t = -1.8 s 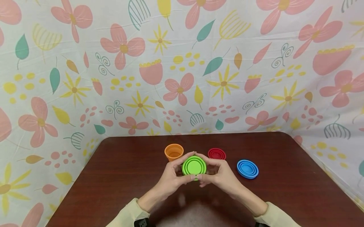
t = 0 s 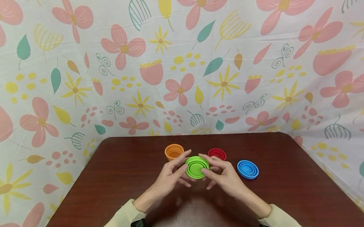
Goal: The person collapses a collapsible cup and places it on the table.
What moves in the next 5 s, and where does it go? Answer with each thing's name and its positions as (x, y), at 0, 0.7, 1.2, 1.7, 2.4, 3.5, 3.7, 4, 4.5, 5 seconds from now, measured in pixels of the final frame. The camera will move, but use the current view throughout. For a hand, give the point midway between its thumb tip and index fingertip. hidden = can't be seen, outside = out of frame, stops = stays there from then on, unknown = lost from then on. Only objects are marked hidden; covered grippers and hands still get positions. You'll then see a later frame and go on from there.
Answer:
green collapsible cup: (197, 168) (197, 167) (197, 168) (197, 168) (197, 170) (196, 172) (196, 172) (196, 173) (199, 172) (204, 176)
left hand: (196, 159) (198, 165) (196, 162) (196, 165) (198, 169) (197, 170) stops
right hand: (206, 163) (206, 161) (206, 163) (207, 165) (204, 168) (202, 171) (202, 171) (201, 171) (204, 172) (210, 175)

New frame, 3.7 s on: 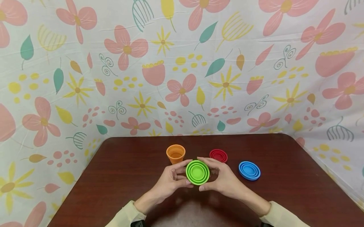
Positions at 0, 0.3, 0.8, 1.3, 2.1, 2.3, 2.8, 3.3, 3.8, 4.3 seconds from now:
green collapsible cup: (197, 173) (197, 173) (200, 173) (206, 177) stops
right hand: (203, 171) (203, 172) (206, 172) (211, 176) (212, 178) (212, 179) (211, 179) (214, 179) (212, 187) (207, 177)

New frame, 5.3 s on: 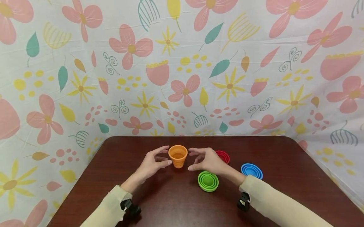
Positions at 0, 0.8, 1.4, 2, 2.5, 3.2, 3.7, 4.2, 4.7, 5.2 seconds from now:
orange collapsible cup: (178, 156) (178, 156) (178, 156) (179, 157) (185, 160) (192, 166) (193, 169) (194, 172) (194, 173) (197, 174)
left hand: (177, 154) (178, 153) (179, 152) (180, 154) (186, 157) (192, 163) (193, 166) (193, 167) (194, 168) (197, 168)
right hand: (195, 158) (190, 153) (189, 153) (188, 154) (196, 157) (203, 164) (204, 166) (205, 167) (205, 167) (208, 168)

